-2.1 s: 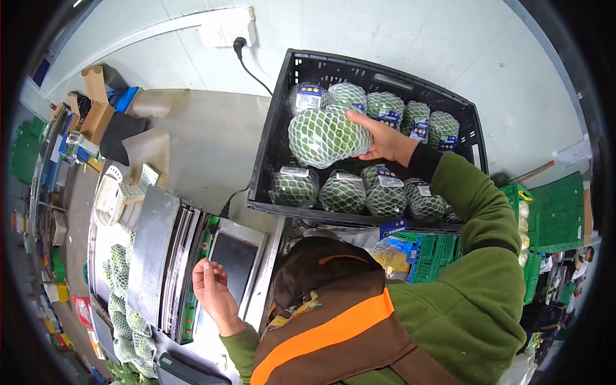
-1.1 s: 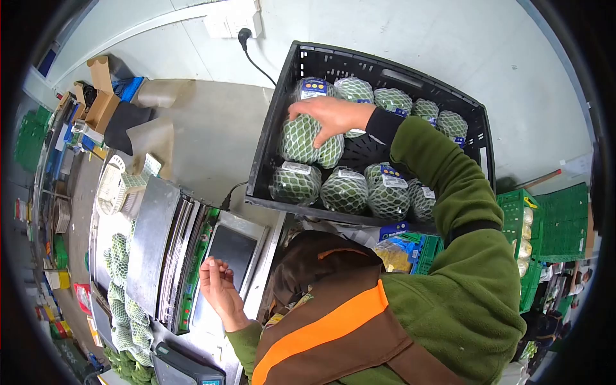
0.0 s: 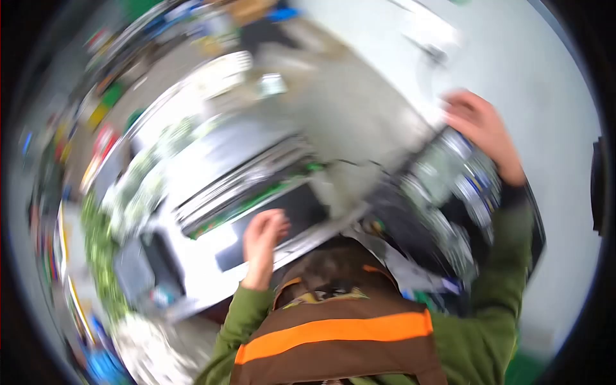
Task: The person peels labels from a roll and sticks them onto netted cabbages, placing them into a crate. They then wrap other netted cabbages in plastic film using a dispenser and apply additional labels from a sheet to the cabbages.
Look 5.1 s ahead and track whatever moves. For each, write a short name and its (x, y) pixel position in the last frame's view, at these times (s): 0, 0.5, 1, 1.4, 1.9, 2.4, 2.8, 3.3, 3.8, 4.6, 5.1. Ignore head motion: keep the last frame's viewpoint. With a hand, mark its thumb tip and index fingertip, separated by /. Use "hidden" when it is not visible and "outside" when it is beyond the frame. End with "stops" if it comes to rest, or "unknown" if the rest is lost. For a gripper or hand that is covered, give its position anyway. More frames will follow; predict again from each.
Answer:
netted green vegetable: (152, 183) (152, 183) (152, 183) (150, 184) (163, 145) (194, 153) (194, 153) (194, 153) (199, 156) (265, 257) (278, 262)
clear plastic film sheet: hidden hidden hidden hidden hidden (218, 191) (216, 192) (183, 196) (195, 159) (250, 241) (262, 248)
left hand: (276, 216)/(278, 213) (167, 225)/(170, 223) (146, 195)/(147, 202) (146, 191)/(151, 190) (153, 152)/(155, 144) (166, 204)/(165, 204) (186, 214)/(185, 210) (145, 217)/(145, 219) (178, 162)/(177, 144) (223, 267)/(247, 275) (247, 275)/(250, 279)
right hand: (446, 124)/(444, 110) (193, 141)/(193, 125) (158, 170)/(150, 151) (156, 189)/(148, 173) (164, 163)/(166, 134) (272, 154)/(276, 147) (256, 165)/(253, 161) (233, 152)/(235, 153) (213, 138)/(197, 123) (294, 246)/(293, 268) (299, 248)/(302, 250)

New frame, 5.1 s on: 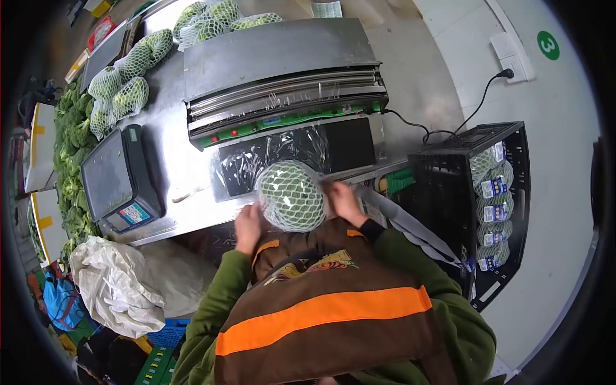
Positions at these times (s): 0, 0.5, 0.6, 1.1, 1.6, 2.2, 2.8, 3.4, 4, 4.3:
netted green vegetable: (291, 195) (271, 208) (271, 203) (307, 197) (371, 109) (398, 66) stops
netted green vegetable: (256, 21) (256, 21) (256, 21) (256, 21) (256, 21) (256, 21) (257, 16) (269, 34) stops
clear plastic film sheet: (284, 175) (275, 203) (276, 203) (308, 189) (382, 87) hidden hidden hidden hidden hidden
left hand: (258, 204)/(258, 210) (286, 194)/(295, 187) (285, 191)/(295, 186) (290, 176)/(304, 174) (357, 110)/(344, 83) (174, 41)/(174, 43) (241, 26)/(236, 10) (239, 23)/outside (200, 114)/(200, 109) (199, 106)/(200, 100)
right hand: (327, 186)/(327, 190) (292, 208)/(282, 203) (301, 213)/(293, 207) (309, 140)/(281, 156) (396, 100)/(400, 88) (410, 44)/(421, 39) (263, 18)/(268, 2) (289, 50)/(301, 49) (323, 85)/(323, 81) (334, 78)/(328, 68)

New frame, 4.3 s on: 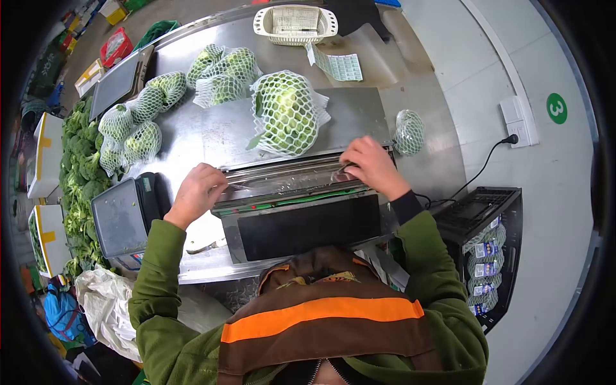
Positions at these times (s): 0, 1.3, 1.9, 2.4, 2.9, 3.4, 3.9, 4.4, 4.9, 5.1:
netted green vegetable: (287, 114) (285, 185) (308, 277) (303, 263) (312, 282) (304, 261) (398, 91) (368, 79) stops
netted green vegetable: (220, 90) (220, 90) (220, 90) (220, 90) (220, 90) (220, 90) (220, 90) (220, 90) (223, 89) (223, 58)
clear plastic film sheet: (287, 180) (306, 182) (307, 261) (296, 242) (301, 276) (305, 264) (399, 91) hidden hidden hidden
left hand: (222, 187)/(223, 182) (273, 217)/(281, 186) (268, 286)/(276, 289) (295, 263)/(304, 261) (293, 271)/(306, 268) (277, 277)/(279, 247) (353, 165)/(338, 116) (184, 103)/(179, 103) (204, 104)/(207, 103) (199, 76)/(197, 77)
right hand: (351, 168)/(347, 159) (328, 209)/(321, 182) (350, 268)/(352, 275) (310, 260)/(304, 256) (341, 269)/(335, 260) (329, 239)/(306, 236) (413, 111)/(421, 102) (377, 84)/(392, 72) (222, 88)/(232, 73) (239, 37)/(238, 39)

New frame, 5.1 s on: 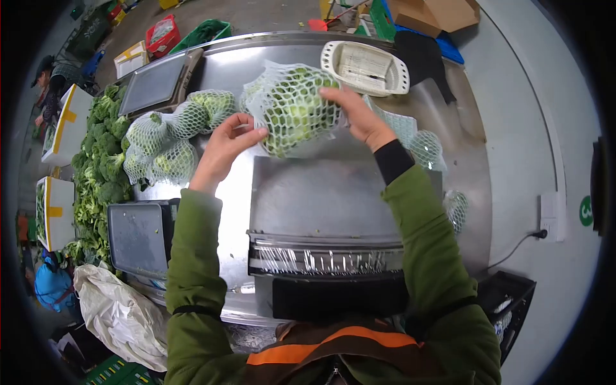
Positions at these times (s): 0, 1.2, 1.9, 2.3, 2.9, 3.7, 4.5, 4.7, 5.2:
netted green vegetable: (294, 109) (362, 250) (353, 255) (332, 341) (336, 335) (333, 365) (335, 335) (334, 330) (347, 332)
clear plastic film sheet: (327, 260) (346, 297) (346, 239) (332, 302) (329, 304) (324, 340) (325, 310) (325, 305) hidden
left hand: (264, 130)/(259, 126) (272, 334)/(271, 330) (315, 263)/(338, 232) (313, 347)/(315, 337) (280, 326)/(280, 335) (338, 347)/(348, 345) (330, 369)/(323, 322) (335, 365)/(323, 318) (350, 360)/(331, 315)
right hand: (322, 91)/(314, 86) (448, 307)/(449, 303) (378, 258)/(367, 226) (361, 350)/(348, 356) (390, 336)/(387, 340) (346, 371)/(338, 359) (366, 316)/(346, 316) (364, 313)/(347, 310) (374, 351)/(386, 345)

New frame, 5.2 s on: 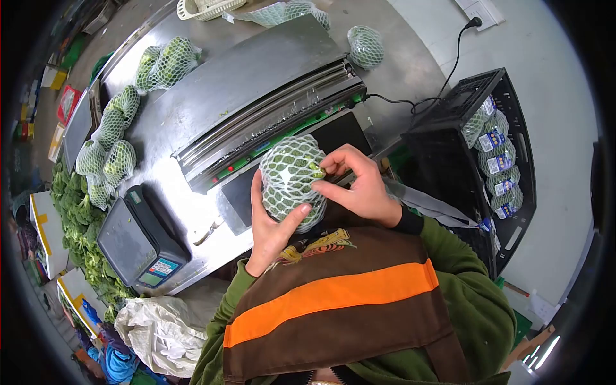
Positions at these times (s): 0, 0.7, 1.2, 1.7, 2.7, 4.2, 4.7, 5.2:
netted green vegetable: (293, 182) (317, 171) (315, 165) (303, 186) (293, 198) (341, 110) (316, 175) (307, 182)
left hand: (307, 207)/(262, 171) (332, 196)/(284, 158) (335, 196)/(283, 158) (311, 169)/(287, 151) (296, 182)/(274, 173) (283, 89)/(304, 88) (306, 168)/(308, 147) (307, 186)/(285, 154)
right hand: (322, 179)/(331, 165) (346, 167)/(352, 162) (345, 162)/(352, 156) (329, 197)/(336, 186) (319, 201)/(329, 191) (357, 136)/(368, 92) (356, 171)/(355, 140) (332, 211)/(331, 200)

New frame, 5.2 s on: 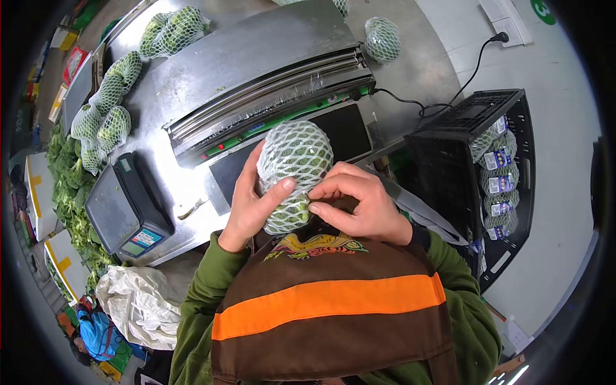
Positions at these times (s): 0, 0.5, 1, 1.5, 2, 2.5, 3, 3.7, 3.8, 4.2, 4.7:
netted green vegetable: (294, 175) (287, 177) (278, 179) (279, 180) (280, 179) (281, 179) (286, 179) (289, 179) (290, 179) (295, 179) (288, 175)
left hand: (293, 180)/(276, 140) (295, 194)/(259, 153) (282, 187)/(255, 154) (282, 190)/(253, 156) (287, 190)/(255, 156) (286, 187)/(256, 156) (289, 187)/(262, 154) (293, 185)/(266, 153) (293, 187)/(266, 154) (308, 210)/(271, 151) (311, 218)/(257, 153)
right hand: (316, 209)/(317, 198) (311, 207)/(318, 202) (323, 193)/(327, 198) (307, 218)/(308, 204) (304, 214)/(319, 201) (305, 215)/(311, 199) (311, 220)/(310, 204) (313, 213)/(324, 203) (315, 215)/(323, 206) (322, 202)/(324, 203) (321, 211)/(324, 203)

